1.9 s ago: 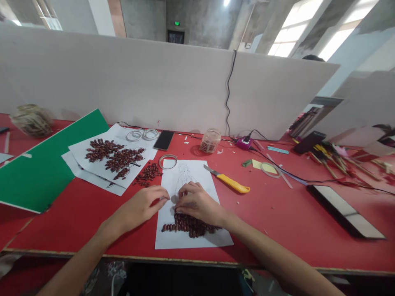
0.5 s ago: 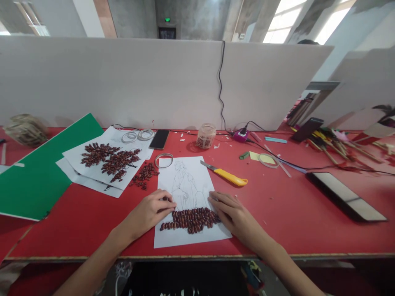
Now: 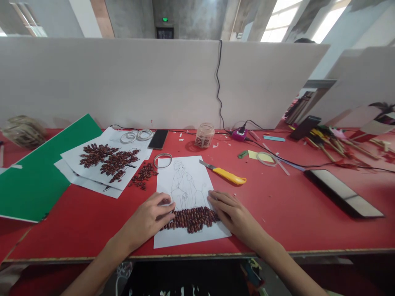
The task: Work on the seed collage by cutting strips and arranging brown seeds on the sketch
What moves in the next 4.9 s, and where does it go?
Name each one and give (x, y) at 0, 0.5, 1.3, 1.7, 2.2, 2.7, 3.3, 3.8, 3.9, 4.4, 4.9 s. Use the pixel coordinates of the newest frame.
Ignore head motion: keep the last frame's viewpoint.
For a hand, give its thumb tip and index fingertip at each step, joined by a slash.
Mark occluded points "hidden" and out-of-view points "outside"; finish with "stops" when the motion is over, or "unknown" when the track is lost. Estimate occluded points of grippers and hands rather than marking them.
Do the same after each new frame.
brown seed: hidden hidden hidden (178, 191) (178, 204) (177, 207) stops
left hand: (174, 213)/(178, 211) (167, 208)/(175, 202) (149, 177)/(153, 180) (174, 191)/(178, 192) (178, 203)/(180, 205) (178, 206)/(179, 208) (178, 206)/(182, 210) (179, 204)/(181, 210) (178, 204)/(182, 209) (168, 204)/(180, 211) (167, 210)/(182, 207)

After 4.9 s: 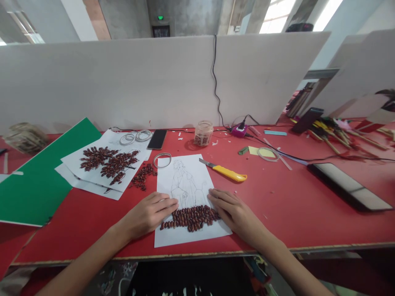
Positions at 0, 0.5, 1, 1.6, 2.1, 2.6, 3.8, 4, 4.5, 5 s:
left hand: (167, 210)/(181, 207) (165, 211)/(180, 207) (139, 178)/(147, 175) (136, 176)/(142, 176) (136, 177)/(141, 175) (139, 179)/(143, 177) (141, 181)/(145, 181) stops

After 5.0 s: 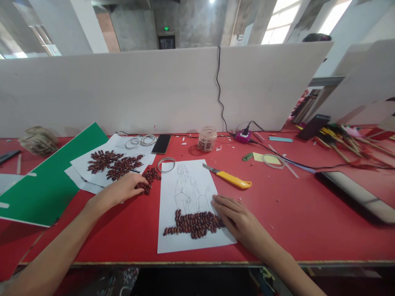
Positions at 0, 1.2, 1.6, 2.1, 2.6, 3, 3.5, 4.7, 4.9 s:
black smartphone: (161, 144) (161, 144) (161, 144) (161, 144) (161, 144) (161, 144) (161, 144) (160, 134) (159, 142)
brown seed: hidden (148, 183) (184, 204) (184, 209) (184, 212) (184, 211) hidden (183, 212) (183, 212)
left hand: (145, 187)/(150, 187) (150, 184)/(152, 186) (184, 204)/(186, 206) (185, 208)/(185, 211) (186, 210)/(185, 213) (186, 212)/(184, 211) (167, 217)/(189, 214) (169, 138)/(159, 134) (160, 136)/(163, 140)

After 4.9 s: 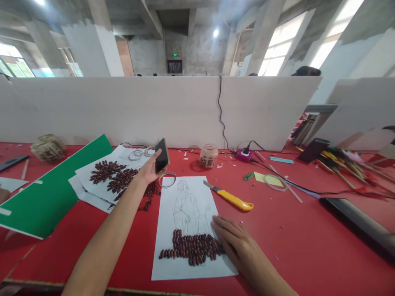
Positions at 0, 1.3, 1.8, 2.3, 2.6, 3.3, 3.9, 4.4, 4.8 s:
black smartphone: (162, 155) (179, 160) (179, 165) (180, 165) (181, 164) (197, 165) (198, 164) (203, 166) (203, 166)
left hand: (164, 150)/(165, 154) (175, 154)/(182, 155) (175, 153)/(175, 156) (181, 162)/(175, 157) (180, 149)/(177, 151) (184, 148)/(188, 158) (186, 161)/(190, 153) (186, 160)/(194, 152) (191, 164)/(202, 161)

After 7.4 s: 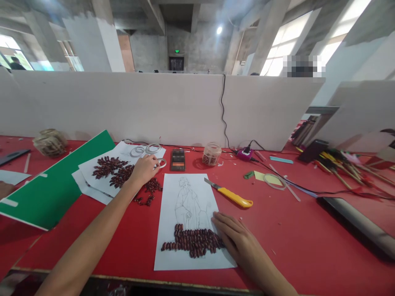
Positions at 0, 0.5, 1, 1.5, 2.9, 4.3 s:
thin tape roll: (159, 164) (151, 161) stops
brown seed: hidden hidden (159, 187) (186, 193) (183, 222) (182, 224)
left hand: (159, 166)/(160, 167) (151, 191)/(154, 193) (161, 188)/(160, 190) (187, 190)/(186, 186) (175, 209)/(181, 211) (177, 223)/(177, 230)
right hand: (221, 231)/(210, 219) (222, 231)/(210, 219) (223, 230)/(212, 218) (189, 197)/(184, 192) (190, 223)/(183, 224) (187, 224)/(186, 227)

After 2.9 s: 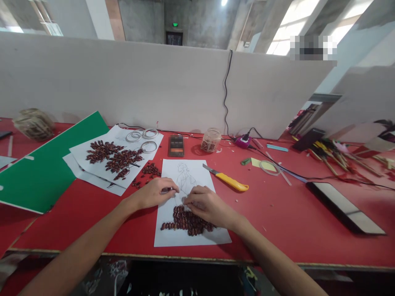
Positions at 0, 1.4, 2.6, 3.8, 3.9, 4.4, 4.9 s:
brown seed: hidden hidden hidden hidden hidden (149, 169) (188, 181)
left hand: (175, 193)/(180, 195) (177, 206)/(177, 212) (176, 207)/(181, 209) (154, 180)/(161, 179) (145, 171)/(149, 173) (146, 173)/(148, 178) (193, 178)/(192, 179)
right hand: (190, 205)/(183, 207) (187, 207)/(186, 210) (187, 208)/(186, 208) (214, 230)/(209, 207) (214, 229)/(209, 207) (216, 227)/(210, 208) (193, 182)/(185, 175)

